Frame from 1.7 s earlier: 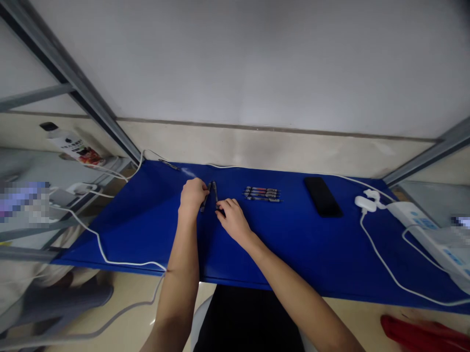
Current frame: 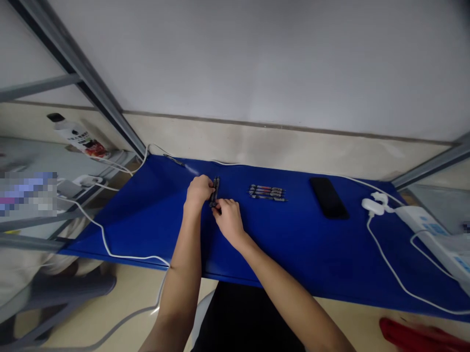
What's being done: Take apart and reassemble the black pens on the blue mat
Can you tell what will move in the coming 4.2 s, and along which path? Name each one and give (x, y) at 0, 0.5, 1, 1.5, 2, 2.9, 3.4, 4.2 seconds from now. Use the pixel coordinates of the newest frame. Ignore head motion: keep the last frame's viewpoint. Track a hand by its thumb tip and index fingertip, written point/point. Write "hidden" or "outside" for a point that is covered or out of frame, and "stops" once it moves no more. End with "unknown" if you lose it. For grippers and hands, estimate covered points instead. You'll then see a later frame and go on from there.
left hand: (213, 191)/(213, 188) (213, 190)/(213, 187) (213, 189)/(214, 188) (212, 190)/(214, 188) (217, 191)/(213, 189) (218, 189)/(214, 186) (219, 188)/(214, 188) (262, 203)/(261, 197)
right hand: (214, 209)/(214, 208) (214, 209)/(215, 208) (215, 209)/(214, 208) (214, 211)/(214, 207) (215, 211)/(215, 208) (239, 196)/(236, 196) (282, 190)/(277, 193) (277, 201)/(275, 199)

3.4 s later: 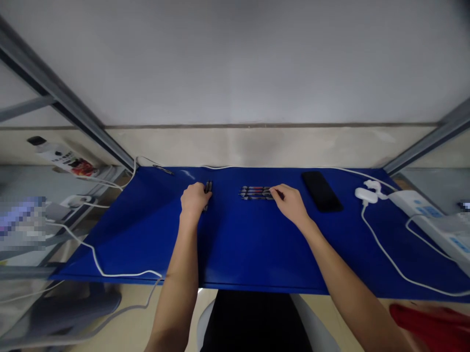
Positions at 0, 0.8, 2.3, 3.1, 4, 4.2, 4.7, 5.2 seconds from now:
left hand: (211, 194)/(206, 194) (255, 204)/(253, 198) (257, 195)/(254, 198) (255, 198)/(260, 197) (248, 195)/(247, 200) (248, 193)/(247, 198) (258, 195)/(249, 201) (252, 187)/(247, 200)
right hand: (273, 189)/(268, 192) (269, 201)/(267, 199) (271, 194)/(267, 188) (271, 194)/(267, 183) (285, 186)/(283, 177) (295, 184)/(295, 184) (284, 182)/(277, 199) (277, 187)/(277, 199)

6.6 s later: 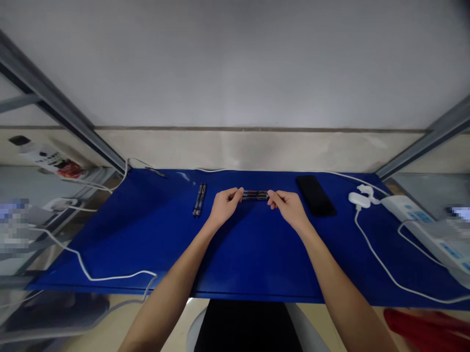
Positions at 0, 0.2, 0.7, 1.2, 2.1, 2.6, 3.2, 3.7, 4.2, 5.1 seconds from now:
left hand: (243, 189)/(239, 203) (243, 190)/(239, 204) (243, 190)/(239, 204) (243, 189)/(239, 203) (250, 197)/(245, 200) (251, 198)/(246, 200) (251, 198)/(249, 198) (253, 200)/(249, 201) (256, 205)/(248, 204) (257, 205)/(257, 204)
right hand: (269, 193)/(268, 204) (267, 194)/(267, 196) (269, 192)/(267, 201) (267, 194)/(265, 195) (275, 195)/(279, 189) (283, 195)/(285, 184) (271, 194)/(270, 187) (269, 197)/(266, 187) (268, 197)/(264, 188) (262, 199)/(265, 210)

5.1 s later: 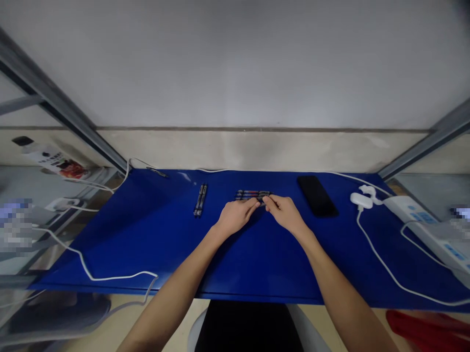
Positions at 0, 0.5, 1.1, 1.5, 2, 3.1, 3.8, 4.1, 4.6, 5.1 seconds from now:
black gel pen: (256, 200) (255, 200) (255, 201) (255, 201) (239, 194) (250, 192) (256, 196) (247, 200) (245, 205) (261, 194)
left hand: (258, 206)/(258, 205) (257, 204)/(255, 204) (261, 209)/(262, 204) (260, 203)/(261, 208) (239, 183)/(242, 185) (238, 183)/(243, 185) (237, 182)/(241, 183) (239, 184)/(244, 184) (243, 186)/(249, 188) (247, 188)/(250, 194)
right hand: (263, 199)/(267, 210) (261, 202)/(264, 212) (263, 198)/(269, 215) (263, 197)/(264, 208) (251, 207)/(245, 197) (264, 199)/(260, 202) (261, 203)/(259, 199) (251, 214)/(253, 217) (238, 231)/(250, 231) (274, 196)/(264, 191)

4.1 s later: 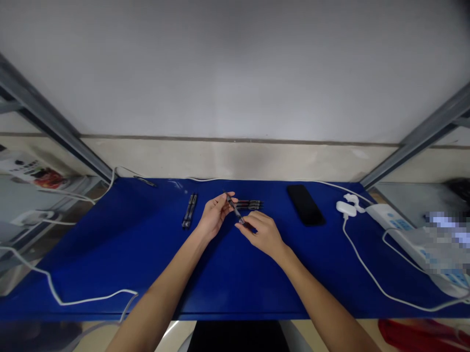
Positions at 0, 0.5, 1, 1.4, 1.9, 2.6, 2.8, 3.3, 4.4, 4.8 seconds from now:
black gel pen: (236, 210) (234, 216) (249, 204) (264, 211) (267, 216) (265, 217) stops
left hand: (228, 194)/(234, 194) (232, 196)/(239, 197) (235, 198)/(239, 204) (259, 226)/(253, 226) (262, 227)/(256, 230) (259, 220)/(256, 234) (259, 220)/(256, 234) (259, 221)/(257, 232) (260, 225)/(260, 237) (259, 224)/(261, 232)
right hand: (239, 225)/(241, 228) (226, 243)/(239, 242) (262, 206)/(252, 201) (284, 191)/(273, 204) (282, 195)/(280, 212) (279, 196)/(278, 210) stops

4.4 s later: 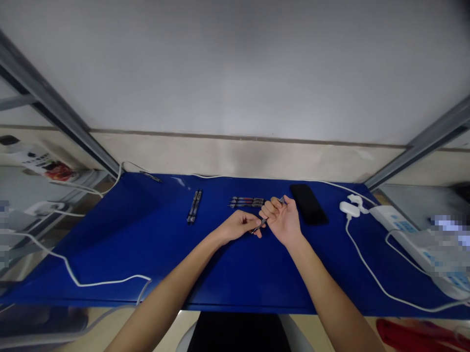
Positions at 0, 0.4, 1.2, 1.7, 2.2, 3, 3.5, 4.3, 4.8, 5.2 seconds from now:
black gel pen: (268, 217) (268, 218) (267, 218) (264, 211) (262, 209) (244, 199) (230, 204) (213, 203) (203, 207) (200, 207)
left hand: (265, 222)/(264, 234) (264, 221)/(265, 229) (264, 221)/(264, 231) (262, 220)/(263, 230) (263, 221)/(261, 229) (236, 194)/(235, 197) (228, 187)/(225, 197) (209, 183)/(210, 195) (189, 187)/(189, 192) (199, 197)/(193, 196)
right hand: (282, 193)/(284, 210) (283, 194)/(284, 210) (282, 194)/(283, 209) (267, 197)/(261, 203) (263, 201)/(259, 208) (258, 204)/(257, 202) (238, 223)/(237, 224) (213, 221)/(216, 223) (202, 219)/(208, 224) (196, 220)/(201, 224)

